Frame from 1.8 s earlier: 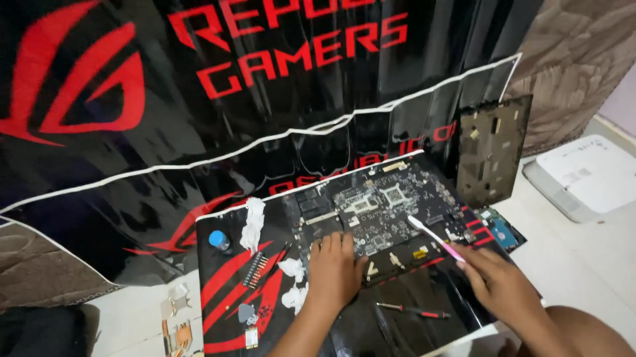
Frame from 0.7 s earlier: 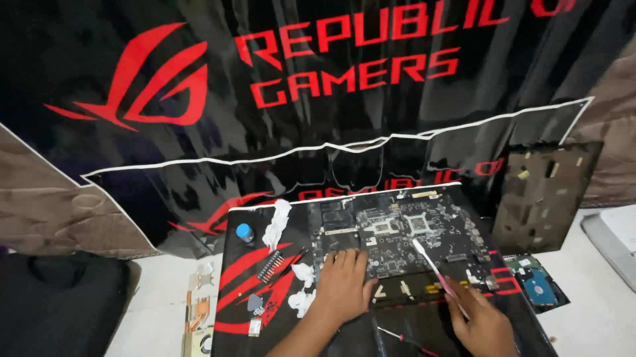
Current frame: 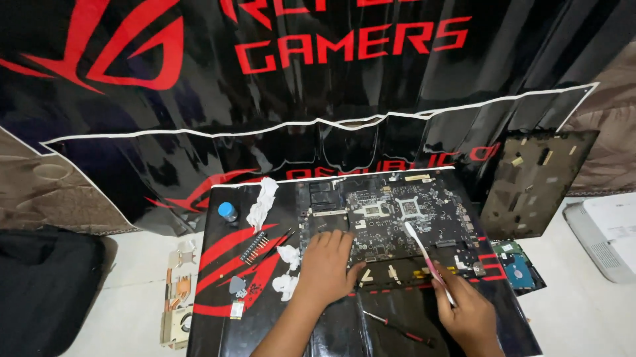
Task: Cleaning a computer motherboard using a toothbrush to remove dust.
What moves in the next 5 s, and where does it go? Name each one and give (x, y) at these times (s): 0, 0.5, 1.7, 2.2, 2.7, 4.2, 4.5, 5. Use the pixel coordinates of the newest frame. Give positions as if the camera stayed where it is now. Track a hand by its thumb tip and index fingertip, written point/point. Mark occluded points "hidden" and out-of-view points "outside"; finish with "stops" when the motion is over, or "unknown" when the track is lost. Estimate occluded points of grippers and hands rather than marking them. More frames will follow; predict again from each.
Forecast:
pink and white toothbrush: (428, 261) (431, 259) (432, 253) (398, 241) (396, 225) stops
right hand: (438, 285)/(438, 267) (441, 282)/(440, 264) (442, 277)/(441, 256) (407, 264)/(405, 240) (405, 242)/(401, 218) (407, 240)/(402, 220) (404, 241)/(401, 216) (412, 236)/(408, 216)

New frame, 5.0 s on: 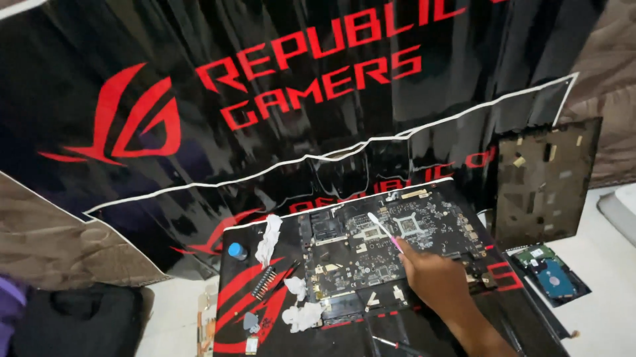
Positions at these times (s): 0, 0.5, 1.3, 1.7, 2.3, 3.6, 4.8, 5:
pink and white toothbrush: (394, 241) (399, 237) (417, 263) (408, 261) (392, 247) (410, 241) (386, 245) (396, 243)
right hand: (409, 253)/(402, 233) (411, 260)/(409, 236) (434, 284)/(426, 261) (424, 283)/(417, 256) (409, 265)/(406, 243) (419, 265)/(417, 246) (400, 271)/(398, 248) (409, 270)/(404, 245)

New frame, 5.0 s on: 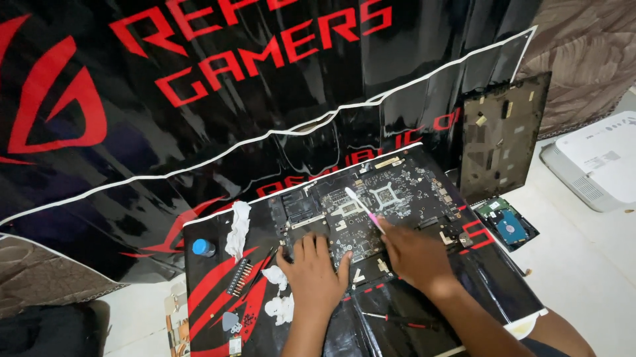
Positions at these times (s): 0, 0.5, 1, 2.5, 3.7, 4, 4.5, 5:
pink and white toothbrush: (372, 216) (366, 221) (378, 211) (403, 224) stops
right hand: (388, 241)/(380, 217) (384, 245)/(375, 219) (391, 236)/(381, 210) (418, 251)/(412, 225) stops

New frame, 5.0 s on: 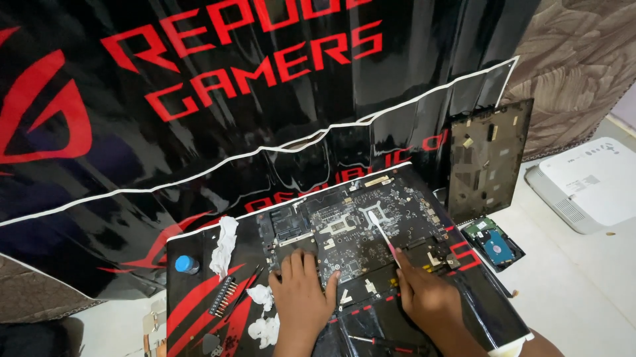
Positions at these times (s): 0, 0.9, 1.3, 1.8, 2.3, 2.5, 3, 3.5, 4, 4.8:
pink and white toothbrush: (391, 246) (389, 244) (389, 244) (389, 245) (387, 247) (389, 245) (388, 250) (392, 243) (372, 251) (383, 246)
right hand: (406, 272)/(401, 249) (406, 271)/(401, 250) (406, 272)/(402, 252) (405, 269)/(401, 249) (399, 272)/(396, 253) (401, 270)/(398, 250) (401, 273)/(396, 255) (405, 266)/(399, 252) (389, 271)/(382, 254) (404, 263)/(396, 247)

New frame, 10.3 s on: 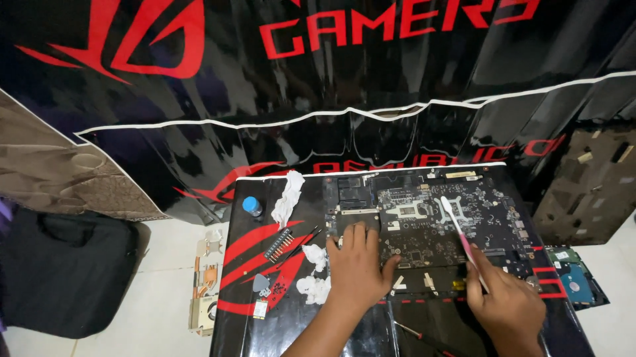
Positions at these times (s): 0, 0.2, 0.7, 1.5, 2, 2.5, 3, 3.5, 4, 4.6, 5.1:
pink and white toothbrush: (463, 238) (463, 237) (463, 237) (461, 237) (455, 237) (461, 240) (479, 237) (470, 242) (472, 242) (465, 237) (464, 237)

